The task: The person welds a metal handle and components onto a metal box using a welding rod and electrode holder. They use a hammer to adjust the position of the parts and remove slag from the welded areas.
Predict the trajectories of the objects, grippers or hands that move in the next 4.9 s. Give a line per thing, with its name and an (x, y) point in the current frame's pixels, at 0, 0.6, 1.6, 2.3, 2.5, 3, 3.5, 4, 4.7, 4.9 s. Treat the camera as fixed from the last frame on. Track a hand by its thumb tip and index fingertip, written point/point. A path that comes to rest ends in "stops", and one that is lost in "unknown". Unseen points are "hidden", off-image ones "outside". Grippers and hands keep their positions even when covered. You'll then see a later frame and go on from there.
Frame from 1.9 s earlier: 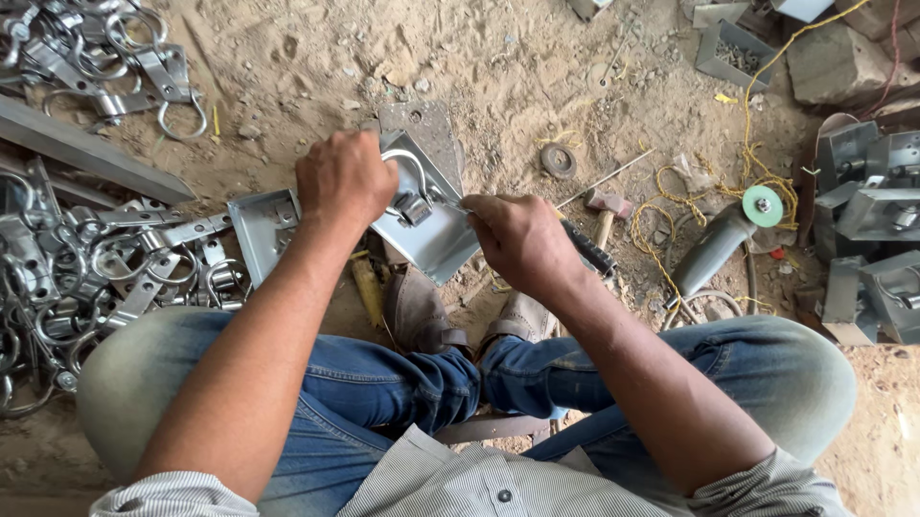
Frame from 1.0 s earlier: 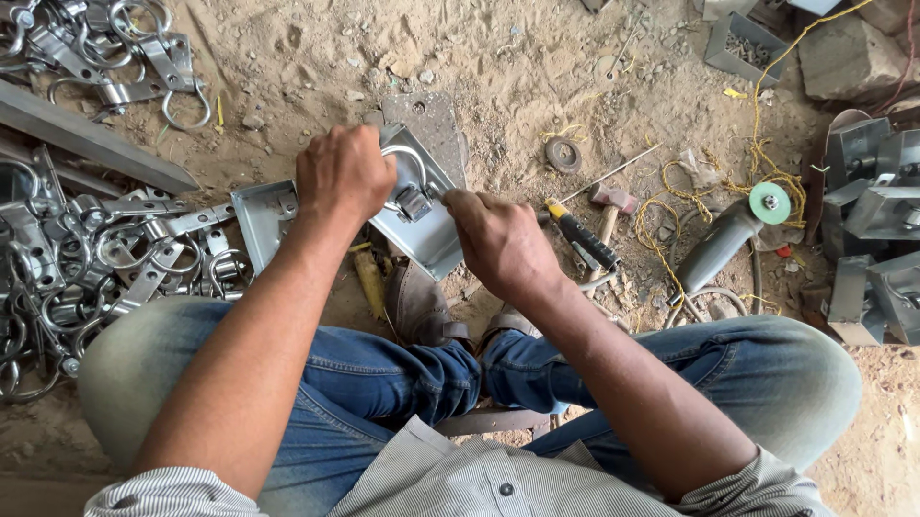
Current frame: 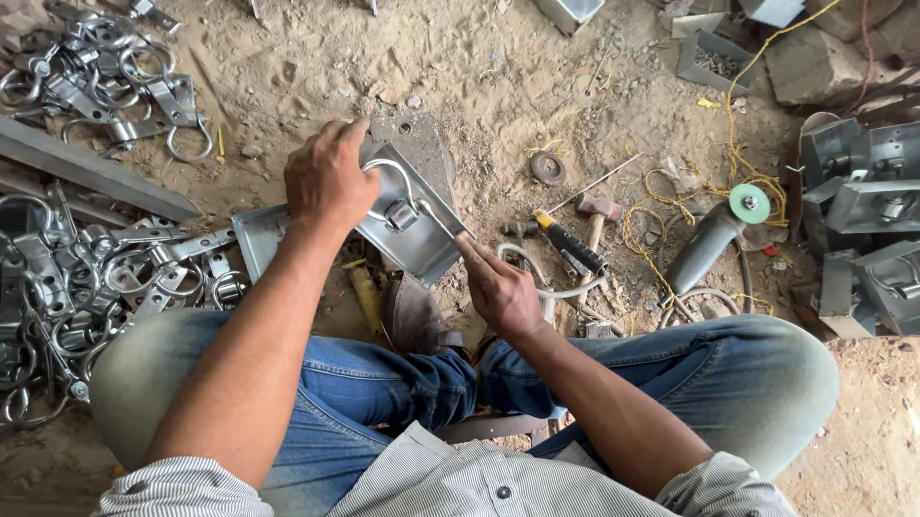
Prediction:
galvanized metal box with ring handle: (408, 218) (401, 222) (380, 192) (390, 200) (403, 206) (422, 201) (411, 187) (365, 169) (339, 168) (352, 170)
small steel wrench: (441, 225) (446, 241) (504, 245) hidden hidden hidden hidden (474, 303) stops
left hand: (372, 168)/(361, 119) (369, 156)/(370, 141) (379, 133)/(363, 116) (402, 148)/(390, 146) (408, 171)/(410, 166) (445, 239)/(425, 220) (443, 195)/(393, 209) (279, 117)/(323, 146) (256, 121)/(297, 120) (274, 118)/(300, 118)
right hand: (470, 266)/(459, 237) (467, 267)/(469, 261) (519, 254)/(521, 261) (443, 266)/(420, 271) (437, 265)/(426, 269) (460, 239)/(437, 259) (490, 214)/(444, 239) (656, 138)/(614, 146) (827, 151)/(760, 146) (814, 153)/(744, 148)

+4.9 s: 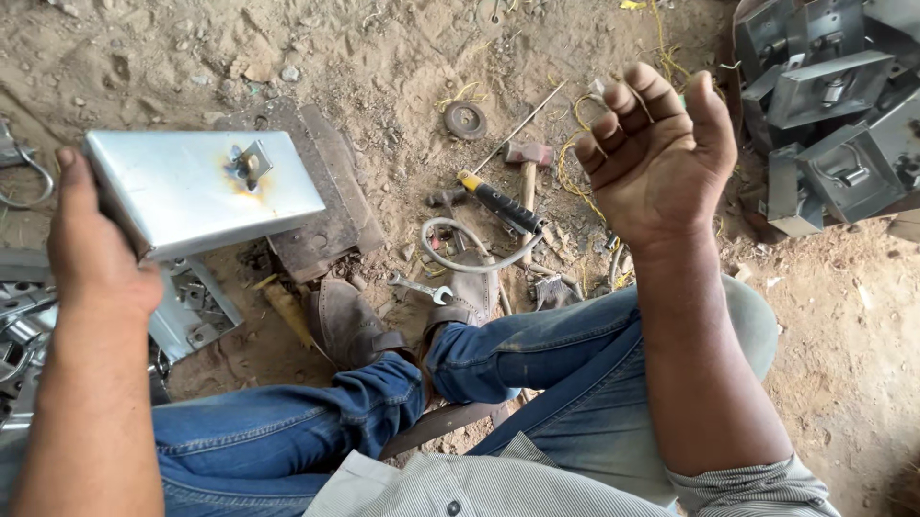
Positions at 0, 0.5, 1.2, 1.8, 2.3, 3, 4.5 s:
galvanized metal box with ring handle: (204, 190) (209, 177) (205, 195) (221, 193) (222, 187) (244, 180) (241, 186)
wooden-handled hammer: (529, 178) (529, 178) (529, 178) (528, 181) (531, 169) (343, 175) (328, 194)
left hand: (57, 156)/(111, 141) (72, 145)/(123, 128) (72, 172)/(123, 156) (73, 175)/(137, 190) (73, 159)/(152, 171) (110, 141)/(198, 179) (117, 155)/(178, 165)
right hand: (717, 75)/(640, 80) (605, 77)/(565, 93) (543, 137)/(561, 141) (517, 206)/(540, 206) (533, 176)/(547, 193) (379, 188)/(397, 217) (352, 215)/(382, 234)

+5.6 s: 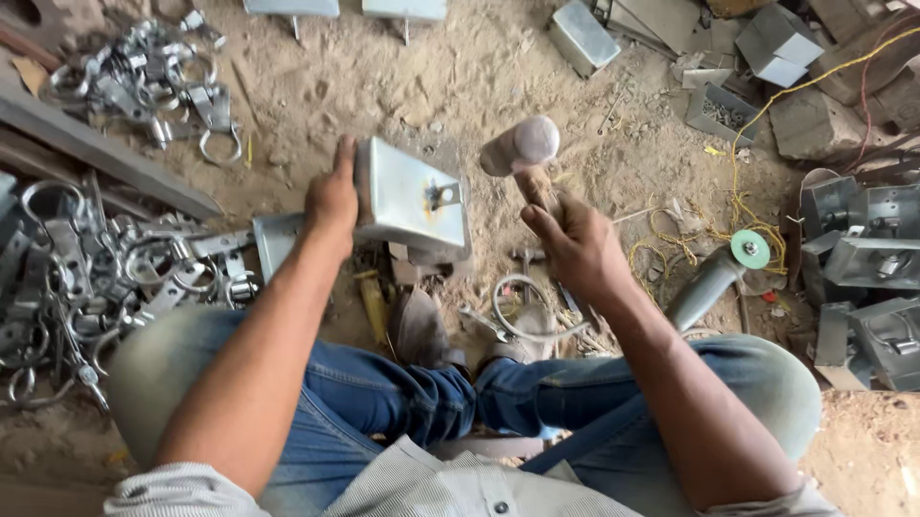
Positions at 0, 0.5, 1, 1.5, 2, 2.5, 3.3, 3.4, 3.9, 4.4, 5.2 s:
galvanized metal box with ring handle: (410, 197) (409, 205) (407, 213) (405, 208) (418, 163) (412, 201) (417, 206) stops
wooden-handled hammer: (536, 190) (498, 216) (546, 197) (566, 203) (591, 196) (593, 201) (592, 197) (594, 196) (600, 193) (602, 190) (513, 303)
left hand: (342, 147)/(365, 194) (342, 150)/(367, 192) (338, 154)/(359, 198) (335, 152)/(355, 187) (464, 241)/(427, 222) (415, 262)/(412, 263) (406, 162)/(402, 98) (406, 163)/(402, 96) (405, 142)/(423, 118) (411, 240)/(412, 236) (415, 192)/(404, 211)
right hand: (534, 218)/(541, 240) (506, 224)/(514, 228) (529, 217)/(526, 220) (551, 222)/(558, 251) (571, 219)/(581, 246) (574, 217)/(585, 251) (573, 218)/(584, 253) (575, 218)/(586, 251) (578, 215)/(589, 248) (583, 209)/(589, 242) (498, 322)/(506, 321)

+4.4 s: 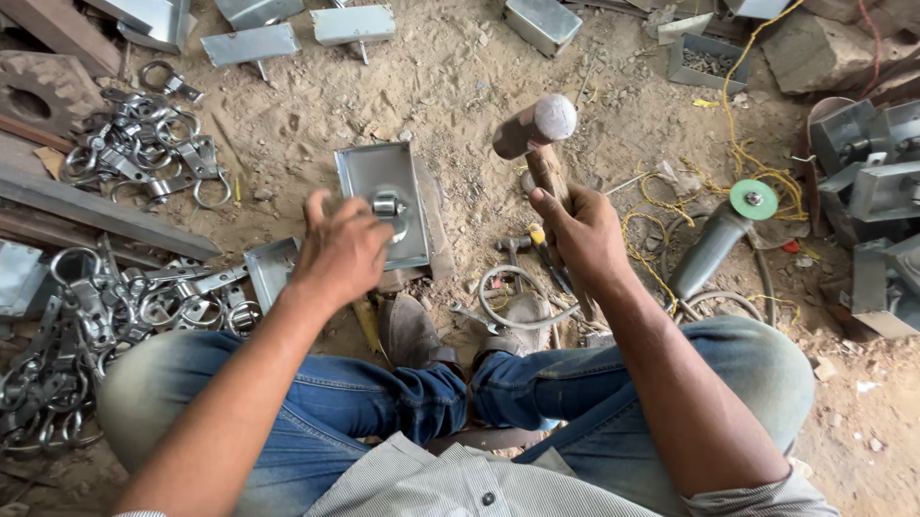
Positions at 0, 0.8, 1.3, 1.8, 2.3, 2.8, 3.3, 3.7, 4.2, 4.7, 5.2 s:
wooden-handled hammer: (545, 172) (505, 293) (471, 185) stops
yellow and black electrode holder with rod: (551, 258) (551, 258) (551, 258) (551, 258) (551, 258) (551, 258) (539, 248) (539, 213) (498, 176) (488, 267) (490, 262)
left hand: (384, 246)/(385, 242) (374, 201)/(369, 220) (304, 199)/(327, 202) (324, 216)/(346, 219) (335, 205)/(348, 218) (305, 198)/(309, 196) (301, 190)/(307, 187) (296, 186)/(302, 181) (322, 199)/(315, 190) (361, 212)/(372, 225) (348, 184)/(356, 192)
right hand: (534, 194)/(548, 226) (495, 313)/(505, 311) (495, 283)/(489, 264) (514, 185)/(517, 172) (554, 188)/(561, 178) (560, 221)/(577, 215) (559, 275)/(567, 263) (565, 230)/(576, 217) (631, 154)/(621, 126) (589, 230)/(614, 201) (570, 266)/(596, 241)

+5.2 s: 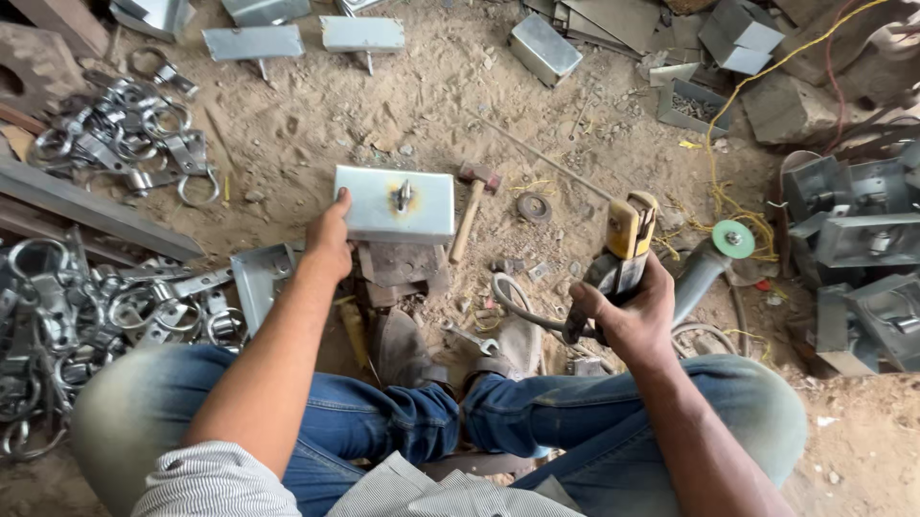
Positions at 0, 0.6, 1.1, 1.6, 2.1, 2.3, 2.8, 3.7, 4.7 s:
yellow and black electrode holder with rod: (621, 261) (628, 311) (594, 375) (586, 380) (587, 378) (588, 379) (586, 376) (588, 381) (580, 379)
left hand: (345, 190)/(350, 199) (339, 189)/(328, 210) (565, 446)/(565, 392) (566, 444)/(563, 407) (565, 444)/(565, 408) (567, 443)/(565, 406) (565, 443)/(565, 410) (566, 442)/(565, 409) (561, 442)/(563, 420)
right hand: (576, 286)/(600, 265) (579, 323)/(599, 290) (564, 386)/(583, 356) (558, 400)/(578, 355) (559, 402)/(580, 364) (561, 405)/(583, 361) (560, 402)/(581, 367) (563, 404)/(590, 375) (556, 403)/(581, 376)

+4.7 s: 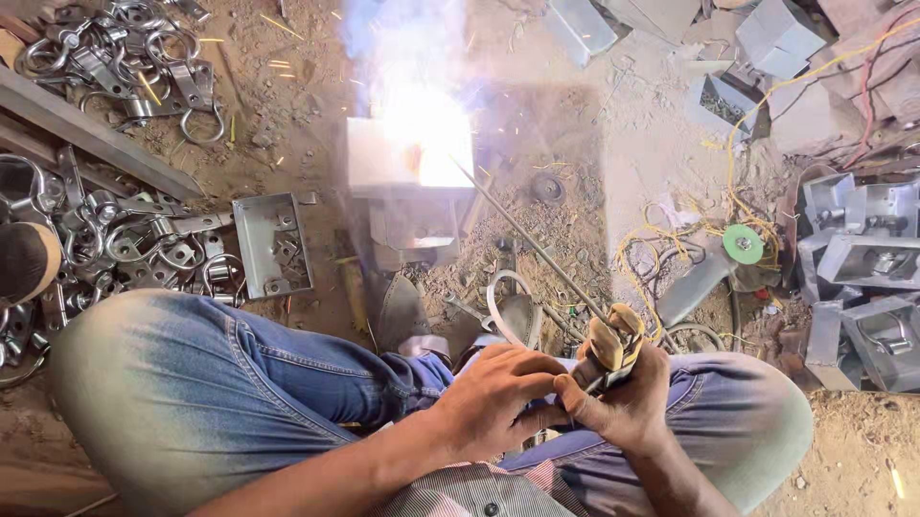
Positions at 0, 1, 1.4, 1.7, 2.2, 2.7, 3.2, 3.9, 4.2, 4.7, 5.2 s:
yellow and black electrode holder with rod: (607, 352) (612, 353) (608, 353) (624, 357) (734, 334) (734, 318) (737, 294) (729, 292) (720, 286) stops
left hand: (562, 422)/(566, 400) (565, 422)/(569, 389) (560, 422)/(568, 395) (567, 422)/(571, 388) (445, 362)/(458, 317) (299, 231)/(286, 231) (286, 277)/(300, 255) (286, 261)/(292, 261) (286, 277)/(292, 267) (286, 283)/(290, 276) (284, 285)/(291, 279)
right hand: (560, 383)/(587, 360) (566, 386)/(591, 358) (565, 385)/(587, 349) (574, 385)/(604, 357) (666, 353)/(690, 322) (750, 297)/(741, 290) (708, 300)/(726, 287) (674, 313)/(693, 286) (662, 305)/(684, 280) (657, 299)/(677, 285) (659, 299)/(678, 288)

